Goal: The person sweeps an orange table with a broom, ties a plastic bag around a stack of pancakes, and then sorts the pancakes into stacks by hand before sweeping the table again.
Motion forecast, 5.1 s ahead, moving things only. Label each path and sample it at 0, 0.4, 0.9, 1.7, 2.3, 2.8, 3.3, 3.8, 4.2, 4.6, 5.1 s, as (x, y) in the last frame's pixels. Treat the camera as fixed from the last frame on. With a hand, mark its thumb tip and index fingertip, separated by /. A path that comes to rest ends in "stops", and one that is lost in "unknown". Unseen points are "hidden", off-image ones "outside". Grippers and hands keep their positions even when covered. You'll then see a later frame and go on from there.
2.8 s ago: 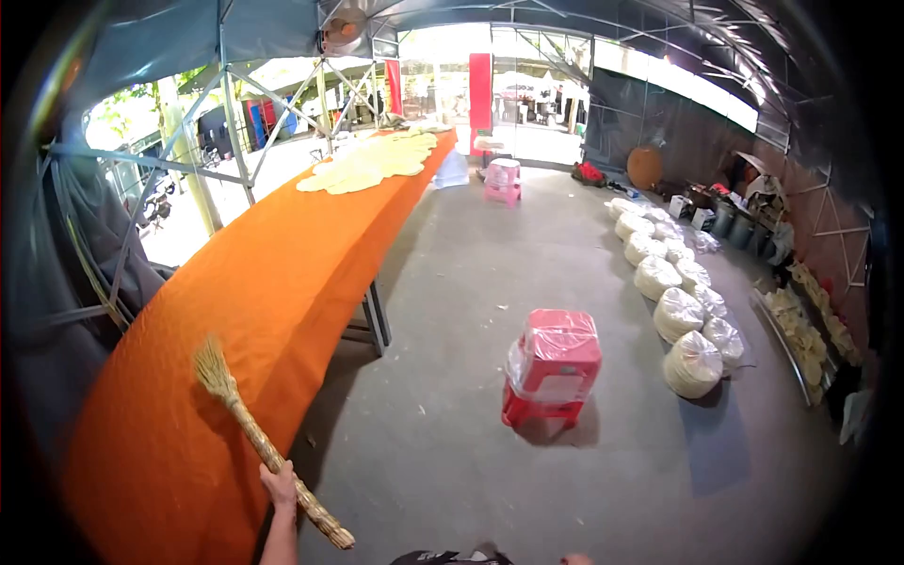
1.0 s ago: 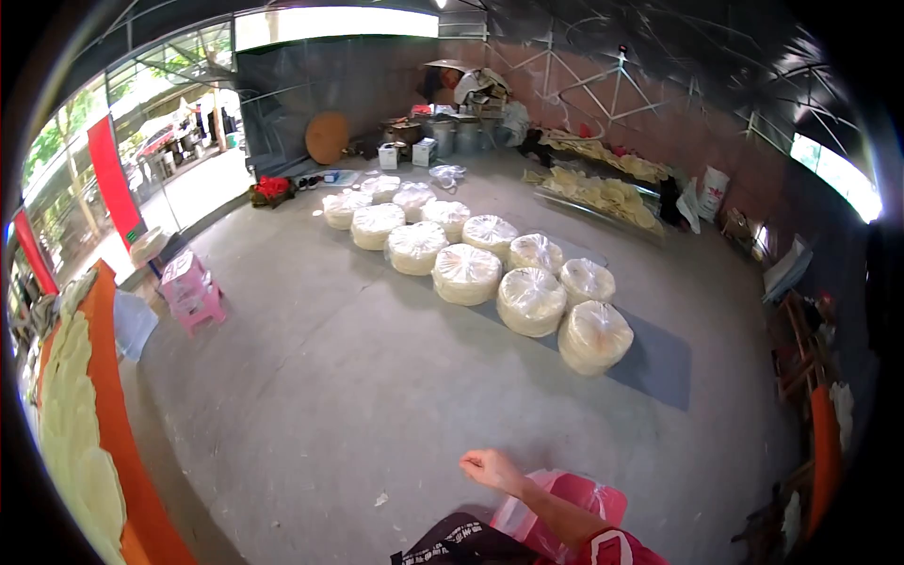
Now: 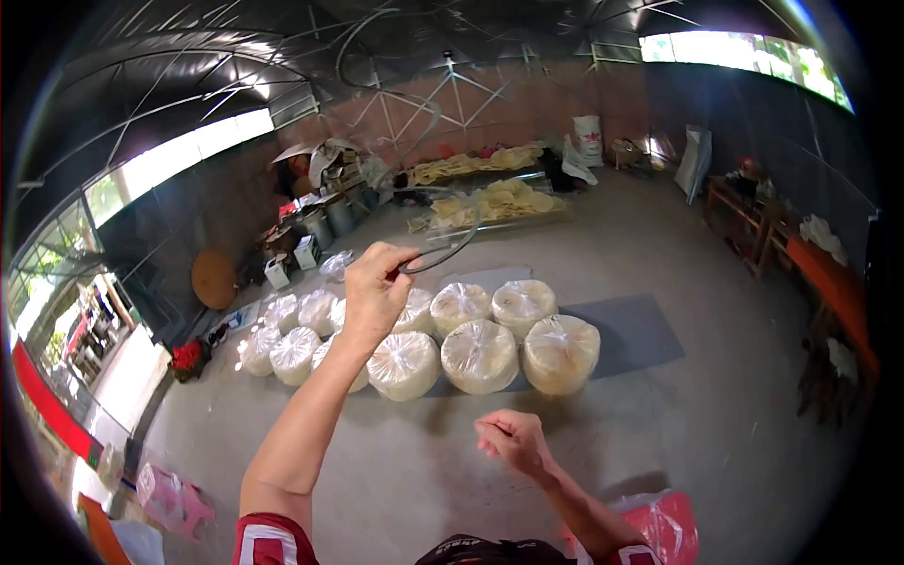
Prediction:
dark spiral incense coil: (459, 233) (458, 228) (458, 235) (447, 223) (482, 223) (495, 218) (501, 218) (508, 230) (508, 212) (472, 197) (490, 217)
left hand: (418, 269)/(413, 252) (441, 283)/(442, 283) (461, 293)/(460, 289) (470, 293)/(468, 291) (471, 288)/(468, 281) (475, 287)/(475, 275) (478, 291)/(480, 280) (478, 298)/(485, 278) (477, 271)/(477, 261) (450, 253)/(442, 248) (454, 282)/(456, 273)
right hand: (481, 427)/(476, 428) (478, 319)/(468, 305) (486, 301)/(474, 286) (488, 281)/(488, 273) (484, 274)/(482, 271) (495, 275)/(491, 268) (485, 276)/(483, 275) (492, 273)/(492, 274) (498, 266)/(491, 268) (515, 476)/(518, 473) (556, 272)/(553, 257)

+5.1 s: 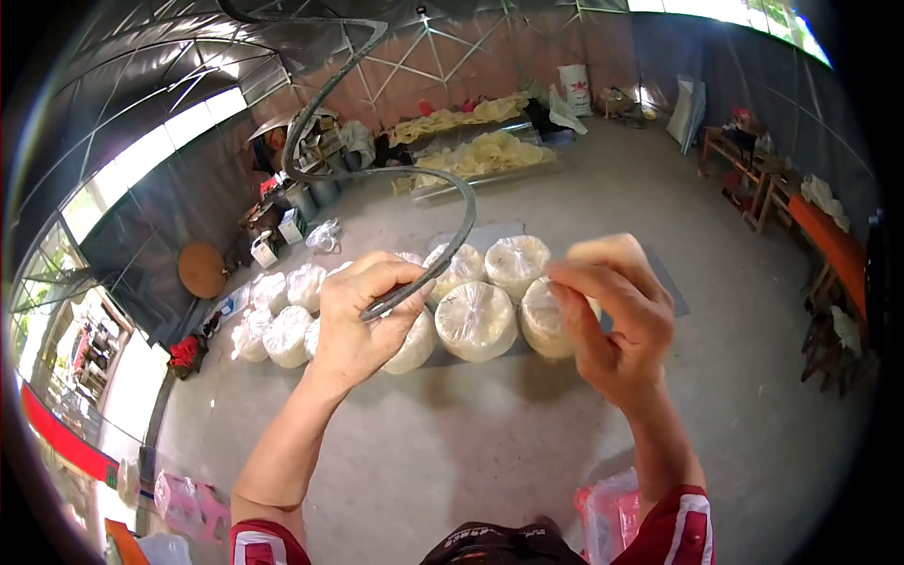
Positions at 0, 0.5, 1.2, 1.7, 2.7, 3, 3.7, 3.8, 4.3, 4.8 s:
dark spiral incense coil: (463, 195) (447, 199) (437, 202) (404, 217) hidden hidden hidden hidden hidden hidden
left hand: (422, 288)/(423, 275) (426, 309)/(428, 298) (411, 310)/(416, 302) (411, 292)/(413, 287) (340, 402)/(312, 362) (381, 523)/(379, 506) (380, 549)/(381, 533) (388, 542)/(388, 527) (405, 533)/(408, 519) (399, 537)/(402, 523)
right hand: (569, 276)/(566, 258) (481, 287)/(463, 178) (458, 291)/(454, 172) (442, 290)/(459, 199) (593, 416)/(588, 420) (610, 462)/(607, 466) (594, 508)/(590, 507) (602, 502)/(597, 501) (626, 515)/(621, 511) (601, 545)/(601, 542)

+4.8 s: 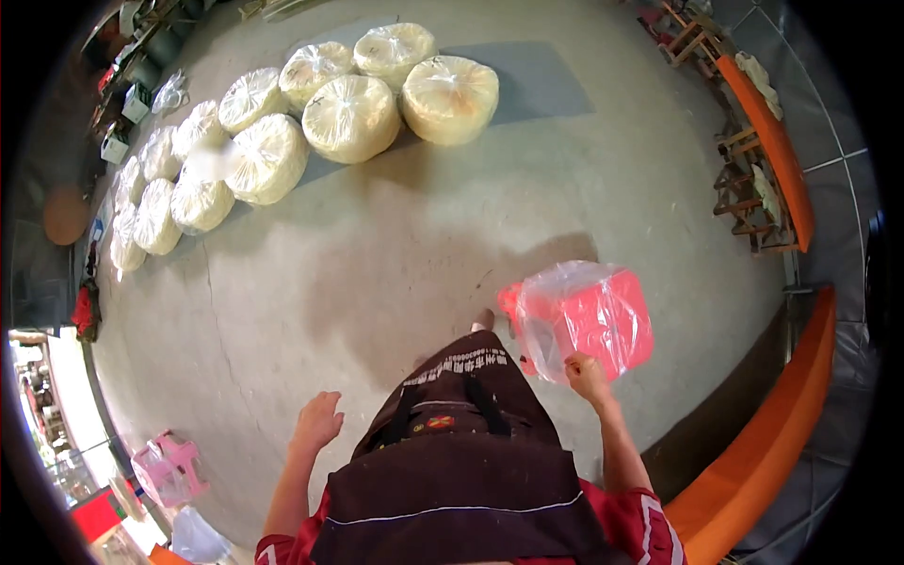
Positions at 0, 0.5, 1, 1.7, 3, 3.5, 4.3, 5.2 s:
left hand: (344, 416)/(339, 396) (359, 450)/(353, 437) (355, 446)/(343, 428) (416, 500)/(394, 490) outside outside outside outside
right hand: (571, 366)/(569, 362) (555, 353)/(559, 354) (499, 318)/(494, 307) (442, 385)/(441, 387) outside outside outside unknown

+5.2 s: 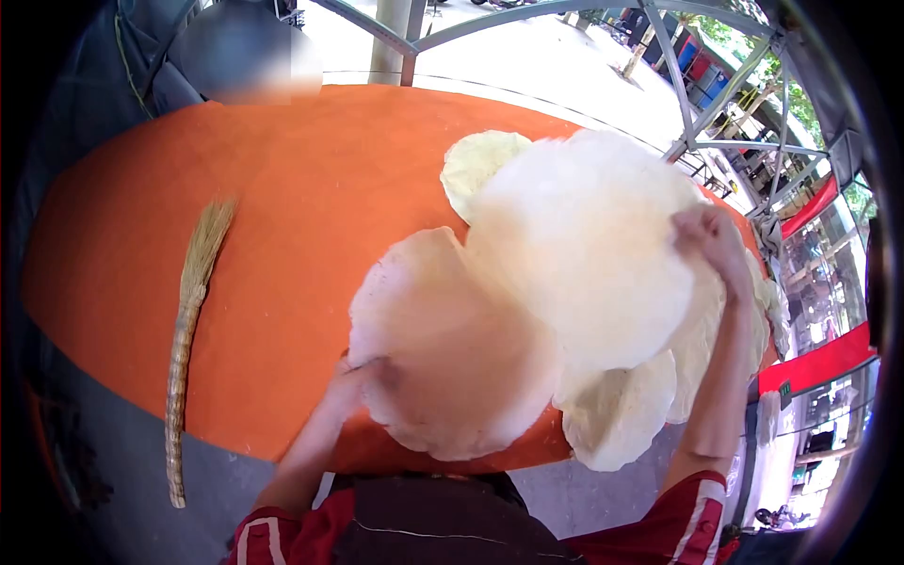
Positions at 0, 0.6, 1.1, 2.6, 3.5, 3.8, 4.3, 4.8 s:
thin round pancake: (586, 247) (422, 326) (351, 287) (351, 287) hidden hidden hidden hidden
thin round pancake: (449, 353) (421, 436) (341, 395) hidden hidden hidden hidden hidden
thin round pancake: (477, 167) (477, 167) (517, 180) (559, 102) (389, 267) stops
thin round pancake: hidden hidden hidden (369, 267) (485, 306) (485, 306) (485, 306) hidden
thin round pancake: (619, 407) (619, 407) (619, 407) (619, 407) (606, 386) (579, 406) (579, 405) (731, 349)
left hand: (378, 363)/(386, 353) (351, 357)/(346, 331) (272, 310)/(250, 279) (309, 324)/(311, 321) (466, 408)/(461, 360) (545, 433)/(543, 398) (523, 420)/(538, 408) (451, 320)/(465, 305)
right hand: (676, 216)/(684, 235) (457, 322)/(453, 297) (529, 236)/(527, 225) (532, 102)/(539, 99) (575, 427)/(578, 420) (533, 443)/(531, 438) (595, 417)/(588, 413) (735, 284)/(733, 282)

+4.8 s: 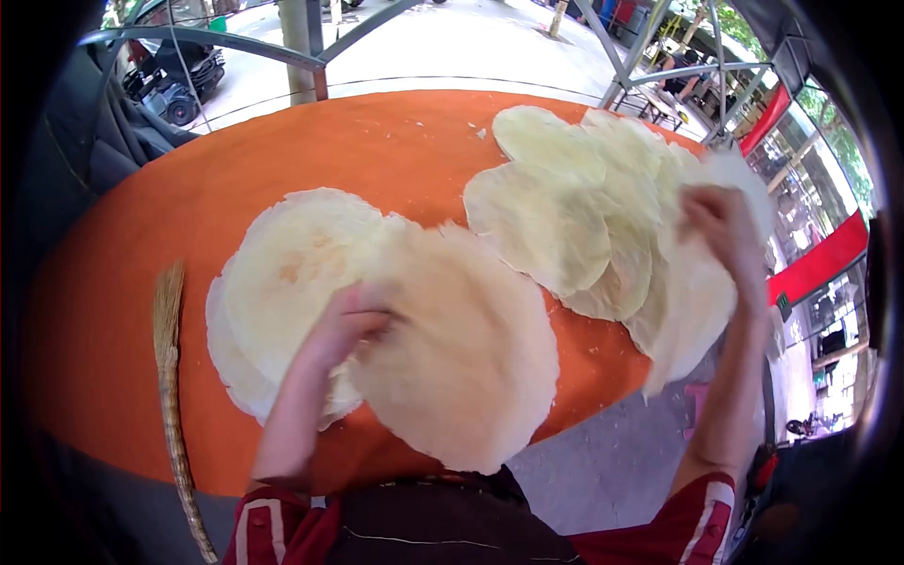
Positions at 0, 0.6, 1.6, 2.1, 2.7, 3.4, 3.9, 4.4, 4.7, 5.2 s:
thin round pancake: (702, 282) (364, 270) (364, 270) (364, 270) (364, 270) hidden hidden hidden hidden hidden
thin round pancake: (537, 226) (534, 218) (346, 258) (386, 376) stops
thin round pancake: (624, 271) (624, 271) (586, 244) (542, 279) (578, 289) (346, 301) (387, 260) stops
thin round pancake: hidden hidden hidden hidden (453, 317) (436, 246) hidden hidden hidden hidden
thin round pancake: (669, 299) (669, 299) (669, 299) (669, 299) (669, 299) (669, 299) (682, 286) (712, 297) (730, 296) (695, 286)
left hand: (386, 324)/(398, 306) (366, 392)/(351, 349) (275, 250)/(282, 239) (412, 331)/(399, 307) (403, 319)/(412, 311) (261, 356)/(224, 328) (406, 382)/(381, 333) (632, 340)/(618, 321) (636, 338)/(635, 319) (599, 301)/(595, 296)
right hand: (687, 212)/(686, 209) (538, 280)/(536, 265) (581, 310)/(579, 284) (528, 309)/(535, 309) (635, 274)/(632, 269) (348, 317)/(352, 291) (641, 330)/(644, 316) (638, 362)/(634, 335) (646, 354)/(644, 324) (697, 264)/(690, 247)

